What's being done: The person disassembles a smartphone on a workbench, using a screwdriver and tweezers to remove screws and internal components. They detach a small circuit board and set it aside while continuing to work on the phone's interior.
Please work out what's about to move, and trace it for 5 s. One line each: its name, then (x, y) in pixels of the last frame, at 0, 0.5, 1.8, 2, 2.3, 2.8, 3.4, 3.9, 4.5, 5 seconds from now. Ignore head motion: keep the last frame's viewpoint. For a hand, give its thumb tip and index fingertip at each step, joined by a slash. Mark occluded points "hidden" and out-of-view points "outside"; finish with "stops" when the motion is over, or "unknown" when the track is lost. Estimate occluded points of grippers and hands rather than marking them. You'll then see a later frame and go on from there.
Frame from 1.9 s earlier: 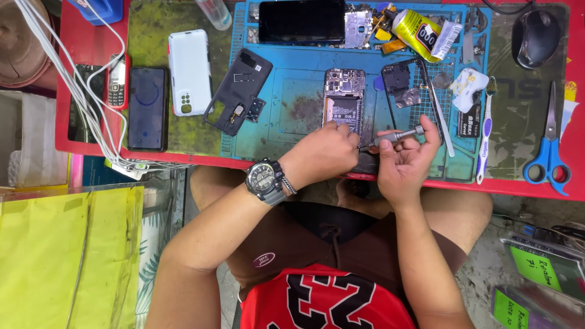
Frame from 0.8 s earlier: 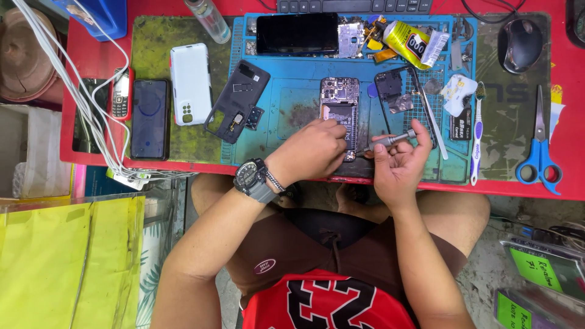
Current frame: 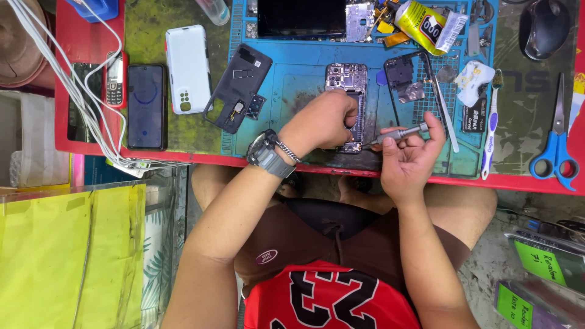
silver precision screwdriver: (399, 134) (419, 137) (424, 137) (423, 136) (424, 135) (423, 136) (423, 137) (415, 137) (409, 139) (400, 141)
left hand: (350, 137)/(347, 128) (351, 146)/(352, 145) (362, 150)/(356, 154) (362, 148)/(360, 147) (367, 147)/(362, 142) (362, 158)/(365, 151) (358, 157)/(362, 145) (342, 156)/(345, 137) (343, 157)/(344, 136) (344, 156)/(342, 140)
right hand: (390, 139)/(429, 116) (414, 138)/(462, 125) (421, 137)/(466, 126) (420, 137)/(465, 125) (421, 138)/(465, 125) (421, 138)/(465, 126) (417, 137)/(462, 124) (408, 138)/(451, 120) (403, 139)/(443, 121) (390, 141)/(433, 120)

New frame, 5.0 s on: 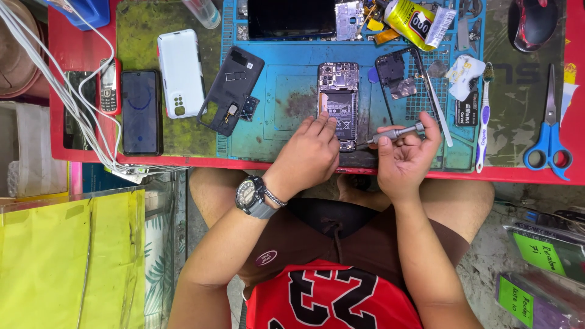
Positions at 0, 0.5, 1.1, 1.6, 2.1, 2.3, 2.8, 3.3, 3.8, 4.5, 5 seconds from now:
silver precision screwdriver: (393, 135) (389, 135) (457, 112) (404, 112) stops
metal tweezers: (439, 109) (439, 109) (439, 109) (434, 93) (448, 92) (453, 95) (373, 163) stops
right hand: (384, 137)/(425, 114) (379, 140)/(419, 119) (447, 125)/(466, 102) (427, 107)/(440, 98) (450, 105)/(457, 105) (462, 109)/(465, 105) (379, 166)/(388, 163) (376, 162)/(387, 159) (373, 167)/(383, 168) (372, 166)/(382, 168) (372, 162)/(381, 168)

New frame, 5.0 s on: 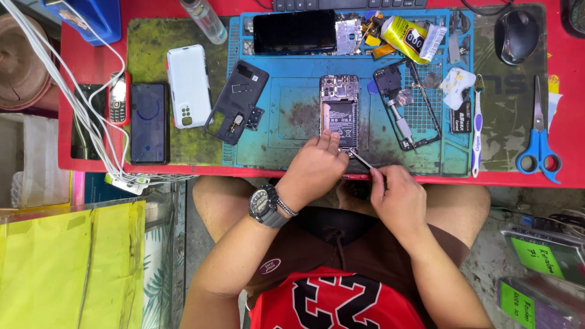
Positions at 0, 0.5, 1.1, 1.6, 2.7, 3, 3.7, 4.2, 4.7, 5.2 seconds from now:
metal tweezers: (372, 169) (376, 167) (377, 166) (380, 174) (365, 178) (363, 177) (377, 173) (375, 176) (371, 181) (361, 185)
right hand: (371, 171)/(379, 176) (378, 166)/(385, 173) (377, 167)/(383, 173) (380, 185)/(379, 176) (370, 190)/(366, 178) (367, 190)/(363, 176) (383, 179)/(377, 172) (378, 181)/(375, 175) (373, 186)/(370, 180) (362, 191)/(359, 181)

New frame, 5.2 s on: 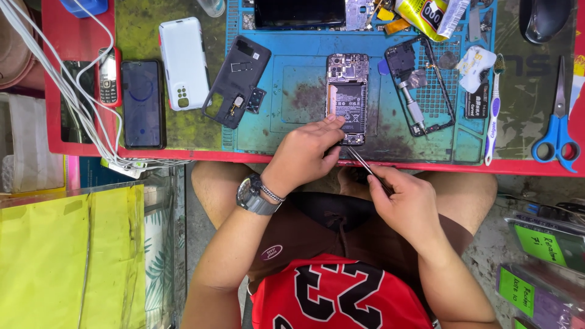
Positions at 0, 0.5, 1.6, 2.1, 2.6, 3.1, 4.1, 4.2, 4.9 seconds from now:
metal tweezers: (370, 171) (365, 168) (354, 170) (358, 170) (362, 171) (363, 172) (381, 165) (381, 164) (390, 154)
left hand: (339, 147)/(344, 136) (340, 147)/(344, 137) (346, 145)/(346, 139) (344, 144)/(345, 139) (350, 143)/(350, 139) (345, 139)/(346, 139) (345, 146)/(346, 141) stops
right hand: (371, 177)/(369, 166) (366, 174)/(363, 166) (355, 175)/(354, 173) (358, 175)/(359, 170) (363, 178)/(362, 173) (363, 177)/(363, 174) (385, 174)/(382, 167) (383, 174)/(383, 166) (394, 159)/(386, 154)

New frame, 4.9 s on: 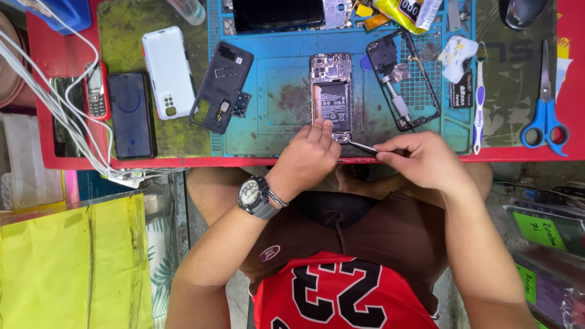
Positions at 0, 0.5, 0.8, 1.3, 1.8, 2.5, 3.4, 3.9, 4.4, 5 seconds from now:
opened smartphone with exposed battery: (331, 99) (330, 99) (333, 100) (371, 87) (312, 140) stops
metal tweezers: (377, 151) (373, 163) (354, 195) (367, 208) (379, 173) (362, 162) (362, 161) (359, 161) (358, 159) (360, 154)
left hand: (332, 146)/(332, 141) (323, 142)/(324, 137) (336, 122)/(353, 123) (366, 116)/(381, 57) (338, 158)/(327, 115) (338, 161)/(327, 115) (348, 148)/(338, 116) (349, 139)/(335, 114) stops
right hand: (381, 155)/(373, 151) (379, 173)/(375, 163) (360, 201)/(354, 194) (370, 216)/(368, 205) (384, 189)/(382, 173) (368, 175)/(362, 164) (367, 172)/(361, 165) (362, 172)/(358, 164) (360, 170)/(358, 164) (362, 161)/(358, 157)

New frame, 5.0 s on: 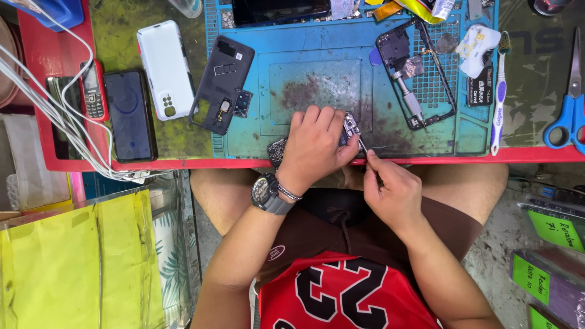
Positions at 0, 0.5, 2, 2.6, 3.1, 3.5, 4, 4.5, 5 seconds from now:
opened smartphone with exposed battery: (314, 141) (314, 140) (320, 146) (318, 149) (317, 148) (317, 147) (315, 151) (350, 158) (347, 151)
metal tweezers: (367, 154) (369, 156) (388, 128) (394, 135) stops
small circuit board: (350, 124) (350, 124) (341, 112) (333, 112) (299, 90) stops
left hand: (355, 137)/(342, 113) (357, 137)/(342, 113) (330, 106)/(329, 109) (318, 102)/(324, 109) (288, 82)/(283, 85) (319, 174)/(300, 127) (314, 179)/(310, 131) (320, 163)/(356, 139) (326, 165)/(329, 144)
right hand: (369, 163)/(365, 158) (370, 160)/(367, 155) (387, 131)/(388, 126) (327, 170)/(347, 110) (331, 169)/(353, 109) (339, 165)/(356, 110) (351, 156)/(363, 112) (389, 166)/(383, 157) (392, 171)/(385, 161)

